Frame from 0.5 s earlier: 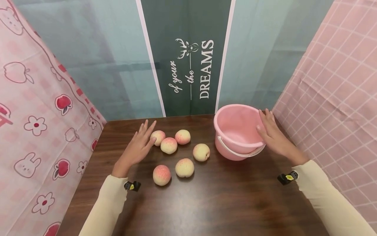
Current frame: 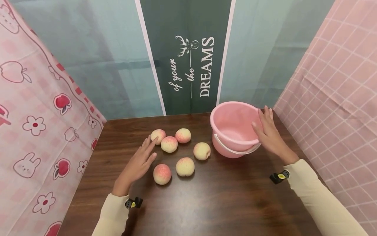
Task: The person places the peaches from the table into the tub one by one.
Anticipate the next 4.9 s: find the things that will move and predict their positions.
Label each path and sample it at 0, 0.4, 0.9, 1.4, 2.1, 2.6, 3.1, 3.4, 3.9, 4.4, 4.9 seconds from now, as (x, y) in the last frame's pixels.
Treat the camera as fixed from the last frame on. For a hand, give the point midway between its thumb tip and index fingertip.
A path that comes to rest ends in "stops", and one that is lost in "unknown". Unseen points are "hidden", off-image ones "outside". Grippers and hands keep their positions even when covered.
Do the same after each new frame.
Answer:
pink plastic bucket: (236, 129) (229, 127) (225, 126) (222, 125) (222, 125) (223, 128) stops
red-blushed peach: (163, 174) (163, 174) (163, 174) (163, 174) (163, 174) (162, 170) (165, 157) (168, 147) (176, 129) (185, 124) (192, 120)
left hand: (159, 147) (163, 164) (165, 175) (166, 175) (167, 176) (167, 172) (169, 158) (173, 148) (179, 129) (188, 123) (196, 119)
right hand: (261, 116) (254, 113) (250, 112) (248, 112) stops

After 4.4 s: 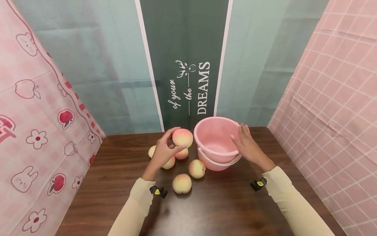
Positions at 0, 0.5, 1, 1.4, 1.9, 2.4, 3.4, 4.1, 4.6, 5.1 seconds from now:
red-blushed peach: (183, 138) (190, 135) (195, 135) (198, 135) (203, 134) (205, 134) (210, 134) (209, 139) (208, 143) (208, 143)
left hand: (186, 138) (193, 134) (199, 134) (202, 134) (206, 134) (209, 134) (214, 134) (215, 136) (213, 134) (208, 137)

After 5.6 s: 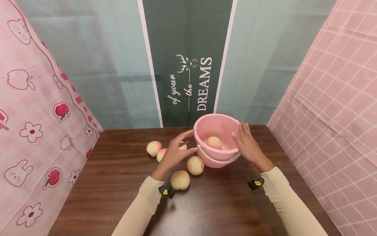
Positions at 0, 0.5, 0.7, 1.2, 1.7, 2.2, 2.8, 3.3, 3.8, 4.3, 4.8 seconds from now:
left hand: (199, 141) (191, 149) (190, 153) (188, 160) (186, 163) (185, 169) (183, 174) (185, 178) stops

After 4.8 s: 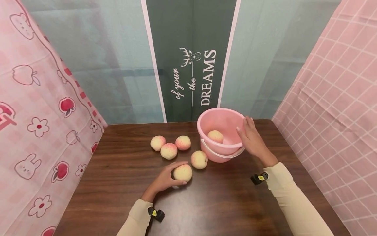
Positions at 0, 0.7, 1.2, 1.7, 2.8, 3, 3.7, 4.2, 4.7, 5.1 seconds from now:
pale yellow peach: (183, 172) (179, 161) (180, 156) (182, 153) (185, 148) (187, 146) (190, 145) (191, 142) (192, 139) (194, 138)
left hand: (190, 174) (186, 162) (186, 156) (189, 153) (192, 148) (194, 147) (197, 145) (198, 142) (199, 139) (201, 138)

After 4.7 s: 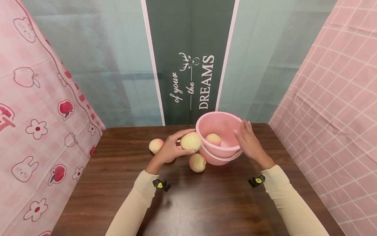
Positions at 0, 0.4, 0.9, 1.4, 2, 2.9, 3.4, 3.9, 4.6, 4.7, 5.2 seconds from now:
pale yellow peach: (191, 142) (193, 140) (194, 138) (196, 135) (199, 131) (202, 129) (203, 128) (205, 129) (211, 127) (212, 128) (215, 131)
left hand: (197, 141) (199, 140) (201, 137) (204, 134) (206, 129) (210, 127) (210, 126) (213, 127) (219, 126) (221, 127) (225, 130)

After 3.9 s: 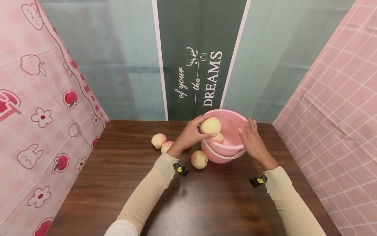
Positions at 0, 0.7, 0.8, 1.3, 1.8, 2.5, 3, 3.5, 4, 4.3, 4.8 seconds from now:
pale yellow peach: (210, 127) (215, 125) (217, 126) (220, 129) (220, 131) (229, 142) stops
left hand: (219, 125) (225, 125) (226, 125) (230, 129) (229, 129) (225, 125) (208, 122) (185, 124) (173, 129) (166, 132) (162, 135)

